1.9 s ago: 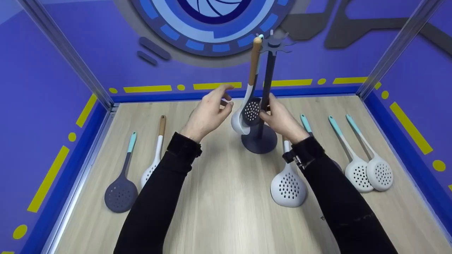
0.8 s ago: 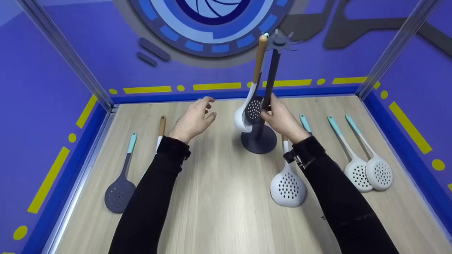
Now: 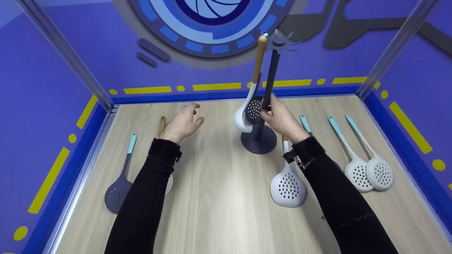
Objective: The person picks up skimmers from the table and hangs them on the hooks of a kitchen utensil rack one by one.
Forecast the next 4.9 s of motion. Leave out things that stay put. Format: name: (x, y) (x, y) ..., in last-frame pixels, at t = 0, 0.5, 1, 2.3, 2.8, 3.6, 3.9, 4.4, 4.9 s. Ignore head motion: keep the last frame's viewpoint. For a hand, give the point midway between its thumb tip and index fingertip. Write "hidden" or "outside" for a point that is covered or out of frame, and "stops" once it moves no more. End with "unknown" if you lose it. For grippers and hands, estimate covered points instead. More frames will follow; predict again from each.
white skimmer with wooden handle: (168, 180) (168, 180) (168, 180) (168, 180) (168, 180) (159, 161) (161, 160) (163, 159) (164, 156)
left hand: (204, 115) (196, 117) (187, 121) (173, 130) (169, 137) (164, 148) (166, 148) (167, 148) (170, 143)

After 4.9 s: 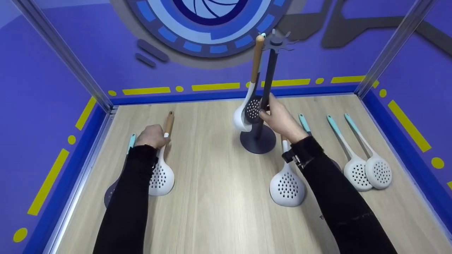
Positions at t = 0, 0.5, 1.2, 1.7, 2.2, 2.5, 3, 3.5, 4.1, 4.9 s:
white skimmer with wooden handle: (161, 156) (163, 152) (166, 144) (168, 139) (172, 133) (175, 129) (179, 123) (182, 120) (188, 115) (201, 112)
left hand: (169, 144) (170, 138) (174, 130) (177, 124) (181, 119) (184, 114) (187, 109) (189, 105) (196, 104) (208, 104)

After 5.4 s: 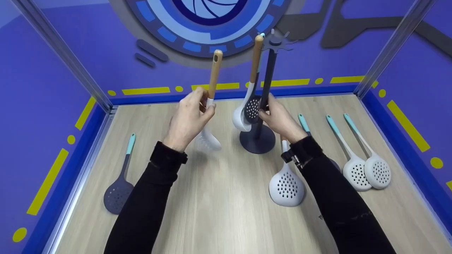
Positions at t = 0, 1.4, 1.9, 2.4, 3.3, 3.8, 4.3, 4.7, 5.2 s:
white skimmer with wooden handle: (208, 109) (228, 105) (235, 103) (238, 100) (244, 100) stops
left hand: (214, 105) (233, 104) (238, 103) (242, 101) (248, 101) stops

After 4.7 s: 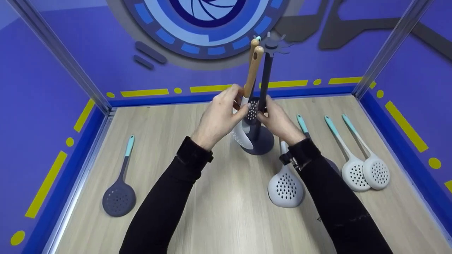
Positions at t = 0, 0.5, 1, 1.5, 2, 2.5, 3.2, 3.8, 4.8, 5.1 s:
white skimmer with wooden handle: (244, 102) (242, 105) (243, 104) (237, 108) stops
left hand: (249, 104) (248, 105) (244, 105) (231, 105) (217, 107) (202, 111) (181, 120) (166, 129) (144, 139) (139, 143)

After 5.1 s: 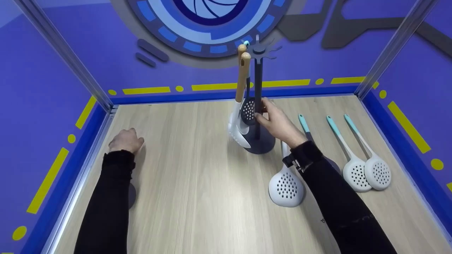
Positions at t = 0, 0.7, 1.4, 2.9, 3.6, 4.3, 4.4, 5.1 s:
dark gray skimmer with teal handle: (131, 190) (131, 190) (129, 184) (137, 176) (147, 146) (157, 129) (158, 127) (164, 122)
left hand: (140, 140) (135, 150) (131, 156) (144, 138) (163, 117) (176, 108) (178, 106) (185, 101)

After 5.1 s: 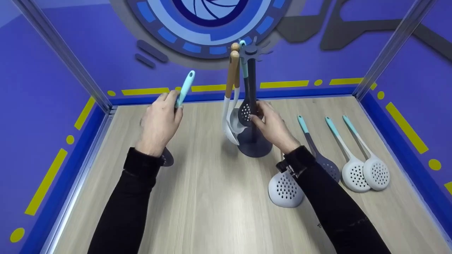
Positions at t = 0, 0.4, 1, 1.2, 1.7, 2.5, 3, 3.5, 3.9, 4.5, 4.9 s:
dark gray skimmer with teal handle: (164, 122) (169, 118) (177, 115) (180, 113) (189, 112) (203, 113) (208, 112) (215, 111) (220, 110) (228, 110) (231, 109)
left hand: (184, 102) (190, 101) (198, 97) (201, 96) (210, 96) (225, 96) (229, 96) (234, 97) (235, 99) (239, 100) (239, 99)

